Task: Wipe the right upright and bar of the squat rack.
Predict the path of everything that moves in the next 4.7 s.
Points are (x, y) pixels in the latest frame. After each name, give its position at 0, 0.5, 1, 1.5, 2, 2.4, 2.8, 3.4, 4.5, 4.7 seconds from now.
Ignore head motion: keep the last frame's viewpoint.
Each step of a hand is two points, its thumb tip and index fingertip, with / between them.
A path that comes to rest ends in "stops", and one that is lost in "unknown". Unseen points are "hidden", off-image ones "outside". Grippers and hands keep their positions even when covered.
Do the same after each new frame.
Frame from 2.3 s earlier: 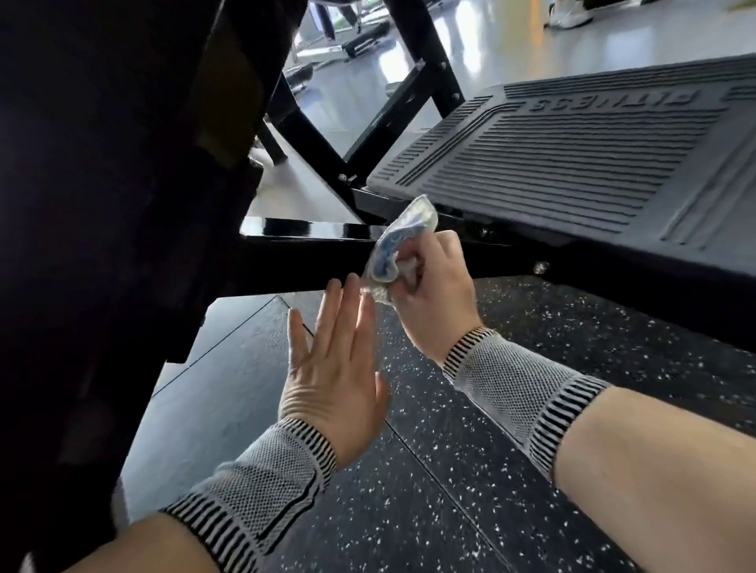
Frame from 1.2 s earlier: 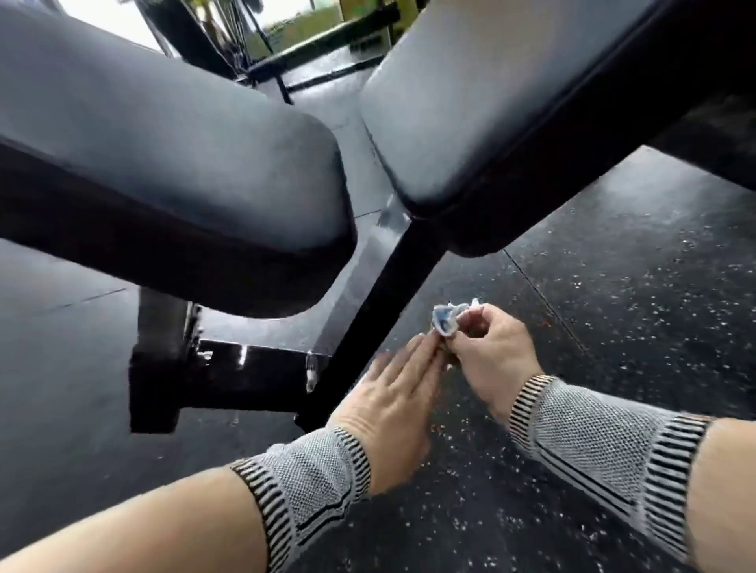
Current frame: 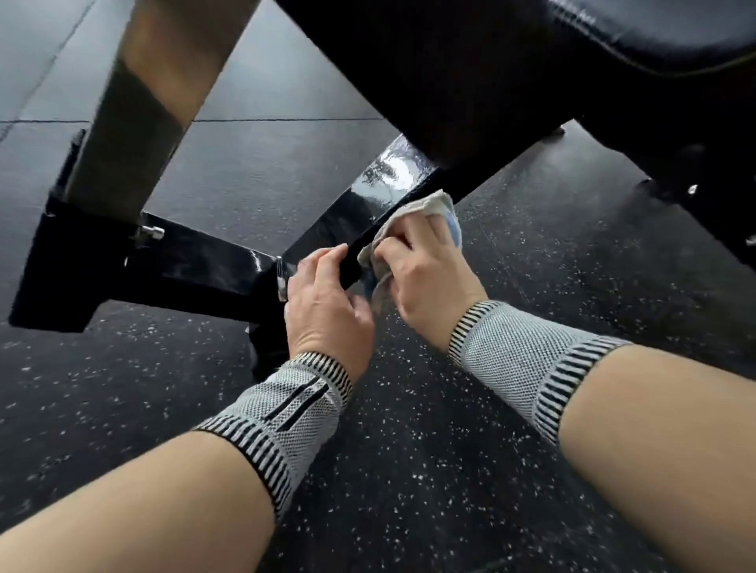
blue and white cleaning cloth: (413, 225) (394, 241) (410, 226) (438, 205) (356, 354) (324, 241) (311, 233) (353, 179) (281, 253) (168, 273)
left hand: (354, 291)/(339, 241) (366, 284)/(353, 213) (366, 277)/(367, 207) (347, 292)/(384, 214) (295, 306)/(321, 245) (279, 315)/(295, 250) (280, 303)/(289, 239) (303, 291)/(327, 219) (207, 362)/(237, 292) (167, 378)/(198, 301)
right hand: (393, 280)/(388, 259) (421, 229)/(415, 220) (429, 204)/(427, 202) (458, 167)/(450, 176) (358, 323)/(362, 315) (302, 276)/(312, 243) (309, 275)/(298, 227) (336, 226)/(362, 162) (295, 256)/(290, 243) (175, 253)/(162, 238)

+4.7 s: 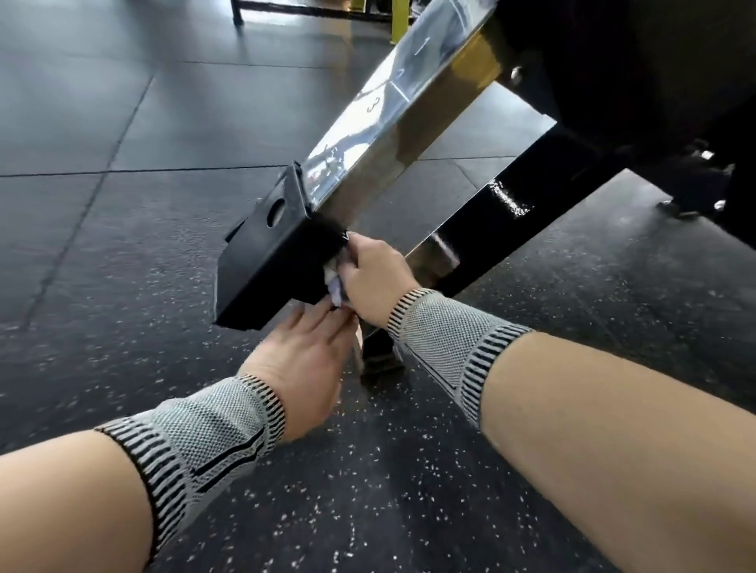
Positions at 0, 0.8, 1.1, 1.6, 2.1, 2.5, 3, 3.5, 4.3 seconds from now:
blue and white cleaning cloth: (337, 275) (349, 251) (361, 294) (363, 302) (322, 285) (236, 235) (200, 245) (221, 228) (335, 81)
left hand: (345, 364)/(363, 298) (341, 365)/(348, 298) (335, 365)/(345, 296) (317, 376)/(337, 319) (272, 301)/(278, 279) (202, 258)/(227, 261) (144, 233)/(187, 264) (178, 220)/(222, 249) (311, 193)/(309, 154)
right hand: (348, 258)/(330, 247) (362, 258)/(347, 252) (367, 309)/(373, 287) (358, 293)/(374, 290) (303, 284)/(321, 289) (271, 266)/(273, 254) (209, 289)/(217, 260) (205, 258)/(218, 235) (343, 100)/(349, 89)

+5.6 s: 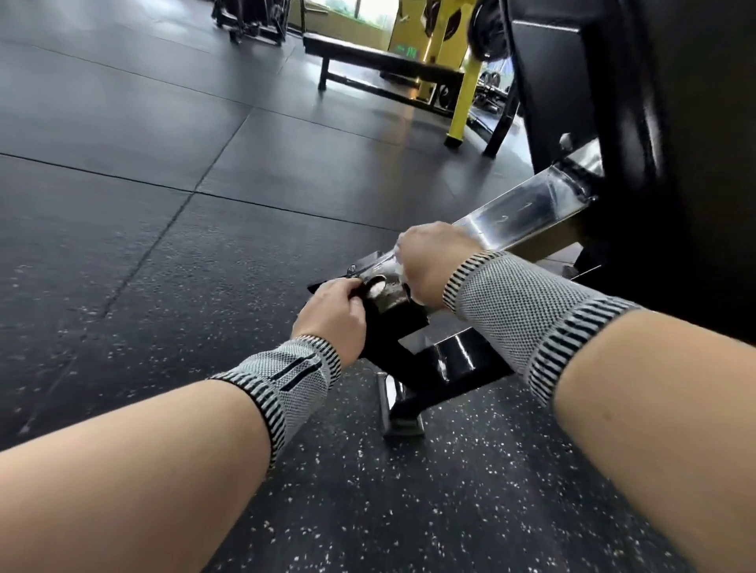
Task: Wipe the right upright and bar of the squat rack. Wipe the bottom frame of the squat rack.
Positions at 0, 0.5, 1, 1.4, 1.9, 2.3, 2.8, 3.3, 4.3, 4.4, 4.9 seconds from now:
blue and white cleaning cloth: hidden hidden (233, 357) (142, 163) (189, 99) (228, 77) (297, 120) (388, 136) (448, 154) (444, 158) (390, 207)
left hand: (356, 295)/(359, 278) (302, 335)/(299, 321) (226, 300)/(251, 325) (109, 145)/(135, 166) (197, 92)/(208, 116) (216, 60)/(224, 72) (313, 121)/(307, 123) (387, 138)/(386, 138) (447, 147)/(442, 152) (449, 152)/(443, 154) (415, 210)/(412, 226)

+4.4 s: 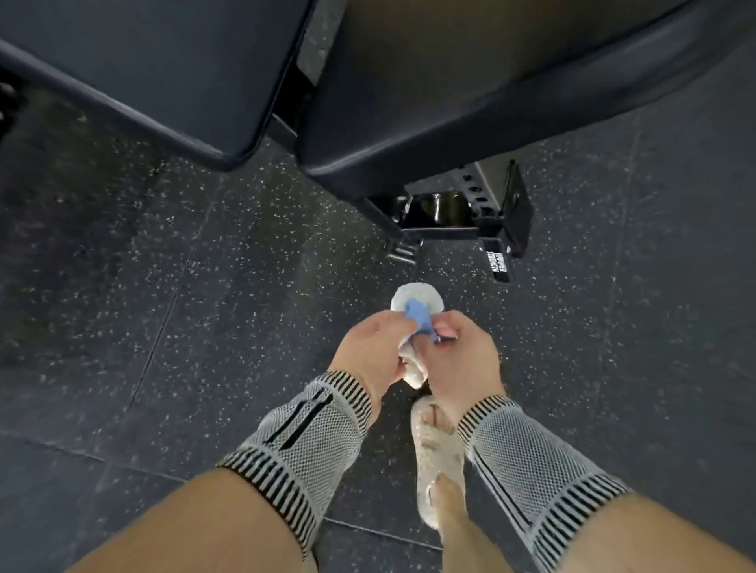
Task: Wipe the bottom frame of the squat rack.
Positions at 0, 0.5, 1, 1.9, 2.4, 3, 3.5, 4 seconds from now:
blue and white cleaning cloth: (417, 324) (505, 253) (477, 211) (286, 153) (339, 200) (408, 231) (441, 192) (444, 214)
left hand: (411, 326)/(423, 322) (466, 263)/(480, 237) (450, 238)/(473, 223) (252, 161)/(259, 150) (301, 188)/(306, 186) (360, 230)/(373, 231) (393, 236)/(405, 241) (396, 243)/(409, 247)
right hand: (412, 334)/(414, 329) (501, 260)/(510, 252) (475, 227)/(487, 222) (290, 165)/(293, 146) (345, 202)/(342, 198) (417, 237)/(418, 231) (418, 220)/(434, 195) (436, 243)/(446, 224)

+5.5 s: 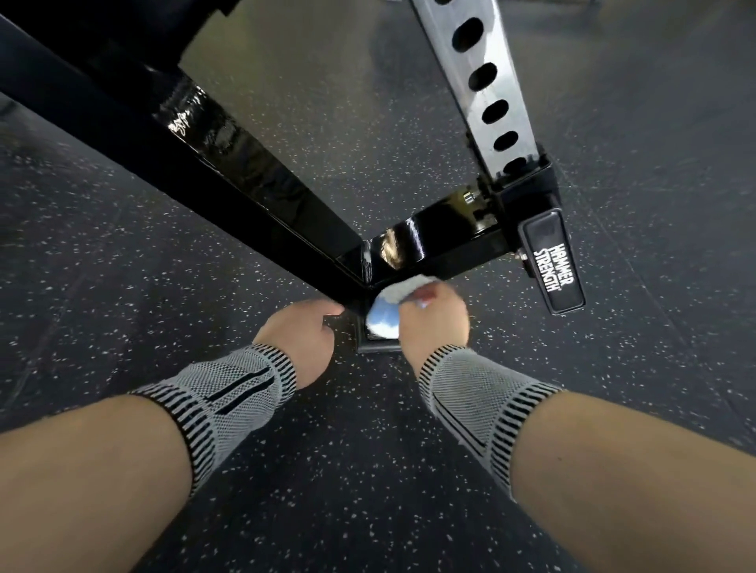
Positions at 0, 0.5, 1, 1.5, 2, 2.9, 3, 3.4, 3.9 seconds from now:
blue and white cleaning cloth: (391, 307) (349, 334) (400, 321) (353, 338) (248, 350) hidden hidden outside outside
left hand: (319, 320)/(341, 297) (310, 333)/(328, 305) (339, 345)/(350, 310) (304, 336)/(312, 310) (240, 354)/(221, 350) outside outside outside outside
right hand: (412, 302)/(412, 292) (366, 331)/(374, 334) (406, 315)/(405, 311) (378, 322)/(375, 332) (245, 304)/(236, 329) unknown

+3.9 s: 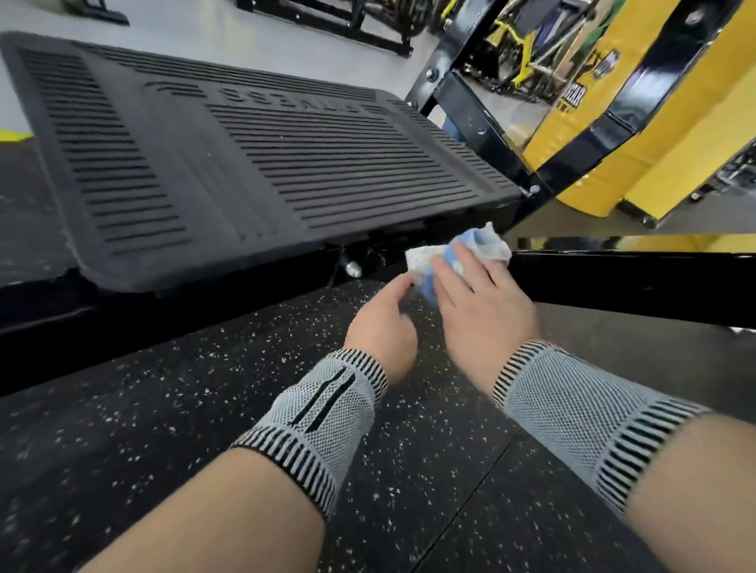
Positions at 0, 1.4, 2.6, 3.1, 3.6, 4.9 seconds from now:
blue and white cleaning cloth: (455, 256) (527, 380) outside outside outside hidden
left hand: (398, 314)/(415, 269) (537, 320)/(535, 366) outside outside unknown
right hand: (447, 302)/(445, 267) (544, 404)/(535, 362) outside outside outside unknown

